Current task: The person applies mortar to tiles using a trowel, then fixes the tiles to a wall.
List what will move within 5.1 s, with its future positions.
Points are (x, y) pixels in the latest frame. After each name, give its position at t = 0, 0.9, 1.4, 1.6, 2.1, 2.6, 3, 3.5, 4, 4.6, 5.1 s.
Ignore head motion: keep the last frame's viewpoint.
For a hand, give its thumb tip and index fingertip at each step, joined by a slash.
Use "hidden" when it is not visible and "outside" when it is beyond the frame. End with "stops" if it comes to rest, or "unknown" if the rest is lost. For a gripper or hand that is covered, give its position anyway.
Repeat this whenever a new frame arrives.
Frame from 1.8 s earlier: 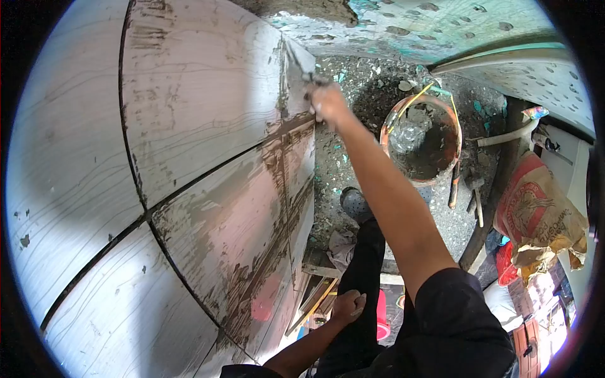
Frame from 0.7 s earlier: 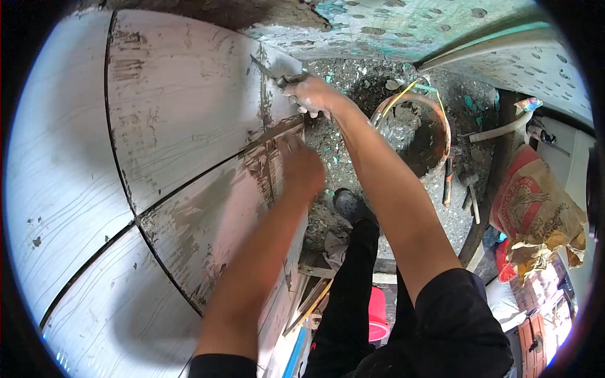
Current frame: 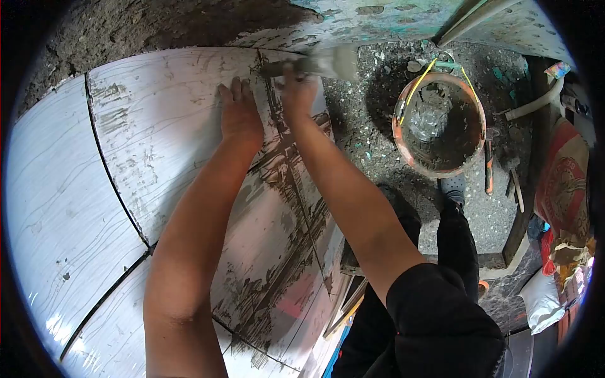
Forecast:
flat metal trowel with dark handle: (315, 66) (293, 101) (281, 104) (285, 86) (441, 137) (428, 146) (339, 97) (242, 78) (281, 63) (303, 70) (316, 136)
left hand: (251, 125)/(248, 89) (247, 120)/(246, 93) (243, 121)/(243, 92) (247, 120)/(242, 87) (260, 135)/(250, 91) (260, 135)/(249, 90) (257, 135)/(245, 90) (254, 124)/(244, 89) (248, 121)/(244, 93) (250, 126)/(244, 91) (251, 140)/(243, 92)
right hand: (286, 66)/(296, 63) (298, 119)/(305, 119) (284, 115)/(290, 101) (290, 106)/(292, 95) (447, 147)/(447, 147) (445, 158)/(438, 150) (363, 111)/(353, 111) (239, 95)/(231, 90) (278, 61)/(274, 66) (304, 70)/(307, 77) (338, 149)/(327, 141)

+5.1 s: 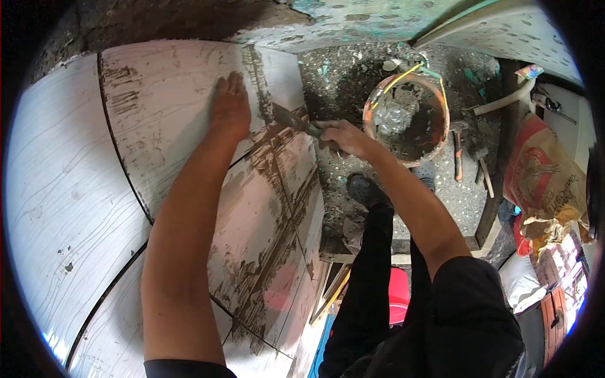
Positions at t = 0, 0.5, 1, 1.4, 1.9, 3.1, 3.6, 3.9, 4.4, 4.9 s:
flat metal trowel with dark handle: (304, 126) (423, 168) (474, 241) (553, 221) hidden (544, 200) (548, 265) (491, 238) (290, 64) (223, 64)
left hand: (244, 129)/(239, 85) (251, 130)/(245, 83) (253, 130)/(245, 84) (254, 136)/(248, 88) (258, 138)/(250, 86) (263, 139)/(251, 90) (250, 134)/(236, 89) (246, 134)/(237, 91) (239, 117)/(237, 91) (239, 118)/(241, 98)
right hand: (325, 137)/(313, 131) (418, 193)/(427, 176) (468, 263)/(480, 248) (553, 238)/(551, 233) (538, 185)/(537, 181) (547, 213)/(546, 203) (545, 278)/(545, 265) (495, 259)/(491, 248) (307, 71)/(305, 73) (229, 76)/(229, 76)

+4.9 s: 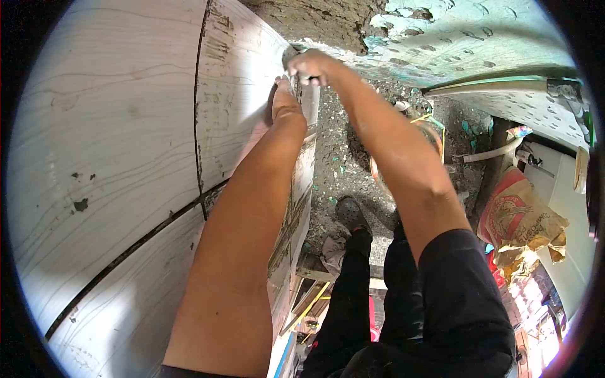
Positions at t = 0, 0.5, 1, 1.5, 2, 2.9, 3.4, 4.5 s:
flat metal trowel with dark handle: (291, 61) (290, 65) (325, 80) (295, 71) (324, 81) (305, 111) (323, 90) (328, 103)
left hand: (284, 115)/(288, 98) (285, 124)/(285, 110) (286, 120)/(289, 94) (285, 125)/(288, 101) stops
right hand: (293, 74)/(291, 74) (280, 89)/(282, 88) (324, 91)/(327, 101) (287, 94)/(287, 94) (325, 104)/(323, 99) (300, 131)/(295, 116) (324, 99)/(318, 100) (330, 114)/(324, 115)

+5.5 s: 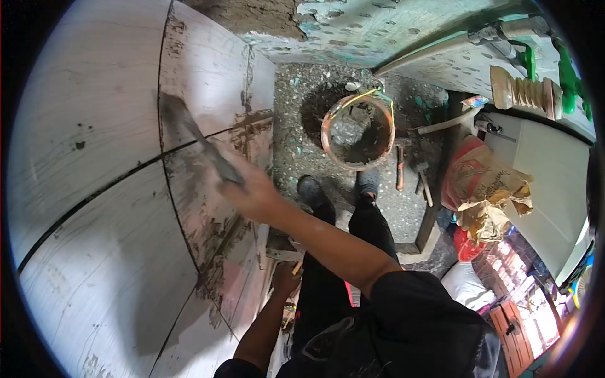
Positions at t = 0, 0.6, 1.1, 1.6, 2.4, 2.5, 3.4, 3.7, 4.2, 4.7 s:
flat metal trowel with dark handle: (199, 137) (351, 122) (351, 123) (283, 111) (184, 26) (183, 31) (206, 94) (207, 79) (212, 158) (226, 182)
left hand: (302, 270)/(296, 263) (315, 282)/(308, 280) (314, 286)/(307, 283) (304, 307)/(298, 303) (313, 348)/(311, 343) (317, 347)/(316, 342) (321, 348)/(322, 343) (325, 349)/(326, 344) (316, 358)/(315, 352) (328, 351)/(327, 344)
right hand: (222, 186)/(220, 143) (346, 126)/(347, 131) (355, 133)/(351, 130) (307, 124)/(293, 112) (206, 56)/(212, 61) (199, 74)/(203, 59) (218, 137)/(224, 108) (222, 111)/(225, 101) (247, 186)/(247, 181) (240, 209)/(246, 204)

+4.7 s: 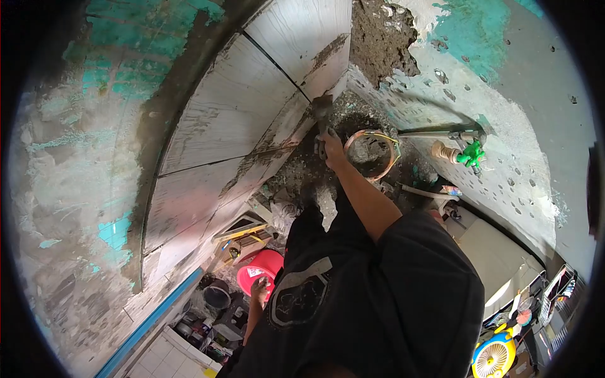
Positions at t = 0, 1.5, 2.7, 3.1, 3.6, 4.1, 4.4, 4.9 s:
flat metal trowel with dark handle: (322, 118) (339, 104) (323, 124) (318, 116) (303, 113) (343, 175) (364, 183) (361, 186)
left hand: (265, 279)/(266, 276) (265, 285)/(265, 283) (262, 286)/(261, 285) (269, 286)/(268, 287) (268, 285)/(267, 285) (266, 279)/(266, 278) (285, 231)/(283, 231) (349, 165)/(348, 169)
right hand: (320, 131)/(321, 132) (329, 114)/(329, 119) (323, 130)/(321, 131) (323, 118)/(321, 122) (296, 129)/(303, 120) (340, 186)/(348, 182) (358, 194)/(366, 192) (359, 194)/(364, 192)

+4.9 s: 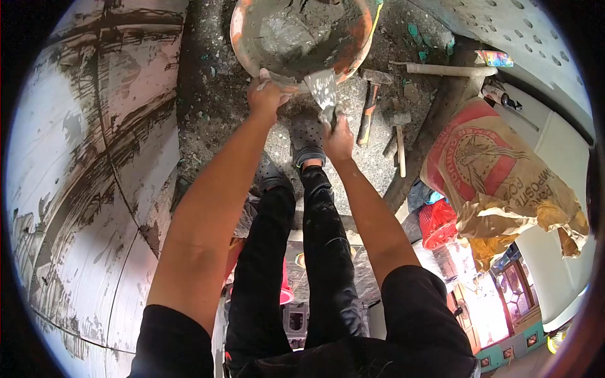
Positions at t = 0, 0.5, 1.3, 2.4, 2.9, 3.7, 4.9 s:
flat metal trowel with dark handle: (325, 102) (337, 96) (340, 20) (329, 29) (333, 67) hidden hidden
orange mortar bucket with yellow handle: (302, 30) (305, 25) (280, 25) (284, 14) (275, 12) (255, 10) (255, 10)
left hand: (268, 72)/(275, 79) (267, 68)/(272, 77) (240, 72)/(250, 72) (283, 65)/(284, 65) (293, 50)/(289, 52) (217, 253)/(218, 249) (205, 336)/(210, 329)
right hand: (327, 121)/(337, 112) (335, 120)/(333, 120) (365, 19)/(376, 15) (347, 25)/(347, 19) (362, 62)/(357, 53) (34, 146)/(39, 99) unknown

